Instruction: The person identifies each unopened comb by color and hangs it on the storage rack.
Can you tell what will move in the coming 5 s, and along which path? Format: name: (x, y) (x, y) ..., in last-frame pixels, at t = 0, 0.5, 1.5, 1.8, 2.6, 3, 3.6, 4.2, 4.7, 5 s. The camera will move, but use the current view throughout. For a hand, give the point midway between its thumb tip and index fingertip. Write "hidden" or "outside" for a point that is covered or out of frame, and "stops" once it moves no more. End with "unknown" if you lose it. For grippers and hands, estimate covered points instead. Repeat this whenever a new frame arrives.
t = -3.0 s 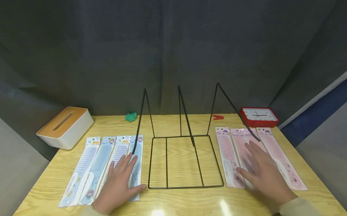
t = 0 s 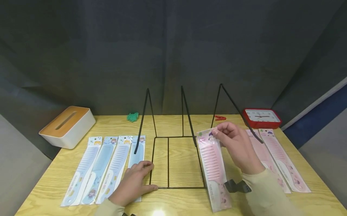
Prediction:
pink wide-tooth comb in packaging: (213, 170) (201, 181) (184, 166) (179, 140) (179, 117) stops
pink fine-tooth comb in packaging: (247, 160) (247, 160) (247, 160) (247, 160) (247, 160) (247, 160) (248, 166) (242, 168) (220, 182) (213, 199)
right hand: (217, 131) (213, 147) (204, 133) (198, 111) (200, 104) (226, 123) (242, 134) (238, 128) (227, 134) (215, 146)

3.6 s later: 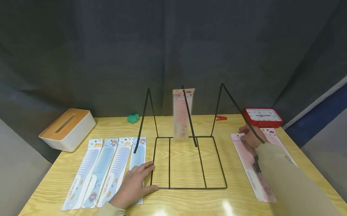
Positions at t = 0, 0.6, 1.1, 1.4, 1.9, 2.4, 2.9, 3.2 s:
pink fine-tooth comb in packaging: (251, 166) (245, 168) (227, 184) (221, 203) (200, 201) (195, 187) (189, 154) (187, 134)
right hand: (243, 133) (240, 128) (229, 134) (218, 146) (204, 143) (202, 133) (195, 103) (194, 94)

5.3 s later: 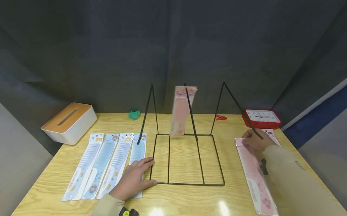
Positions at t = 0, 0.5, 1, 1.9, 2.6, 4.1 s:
pink fine-tooth comb in packaging: (256, 176) (231, 174) (208, 175) (200, 177) (191, 169) (182, 114)
right hand: (246, 140) (232, 131) (208, 141) (203, 142) (202, 139) (205, 112)

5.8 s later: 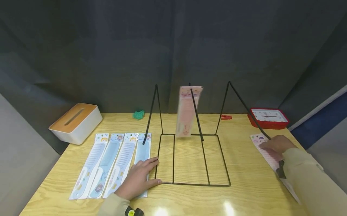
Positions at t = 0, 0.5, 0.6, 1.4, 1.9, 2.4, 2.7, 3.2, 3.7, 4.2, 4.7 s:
pink wide-tooth comb in packaging: hidden (270, 163) (271, 168) (226, 175) (212, 179) (207, 174) (202, 160) (191, 132) (188, 120) (186, 116) (186, 116)

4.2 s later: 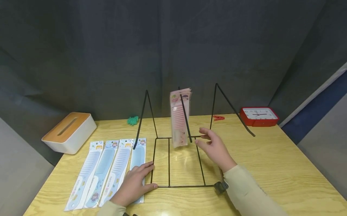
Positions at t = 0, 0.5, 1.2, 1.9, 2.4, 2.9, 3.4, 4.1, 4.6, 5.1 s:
blue fine-tooth comb in packaging: (138, 161) (138, 161) (138, 161) (137, 171) (140, 171) (148, 177) (146, 181) (144, 188) (135, 174) (140, 170)
left hand: (162, 173) (162, 173) (162, 172) (147, 142) (151, 141) (152, 139) (146, 143) (142, 158) (136, 149) (139, 146)
right hand: (201, 133) (210, 159) (218, 167) stops

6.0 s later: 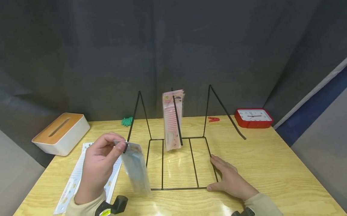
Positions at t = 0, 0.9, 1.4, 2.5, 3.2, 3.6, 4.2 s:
blue fine-tooth comb in packaging: (136, 169) (142, 125) (145, 117) stops
blue wide-tooth comb in packaging: (112, 179) (112, 179) (112, 179) (111, 176) (115, 180) (123, 192) (127, 182)
left hand: (132, 142) (142, 99) (141, 96) (124, 144) (130, 143) (125, 166) (128, 152)

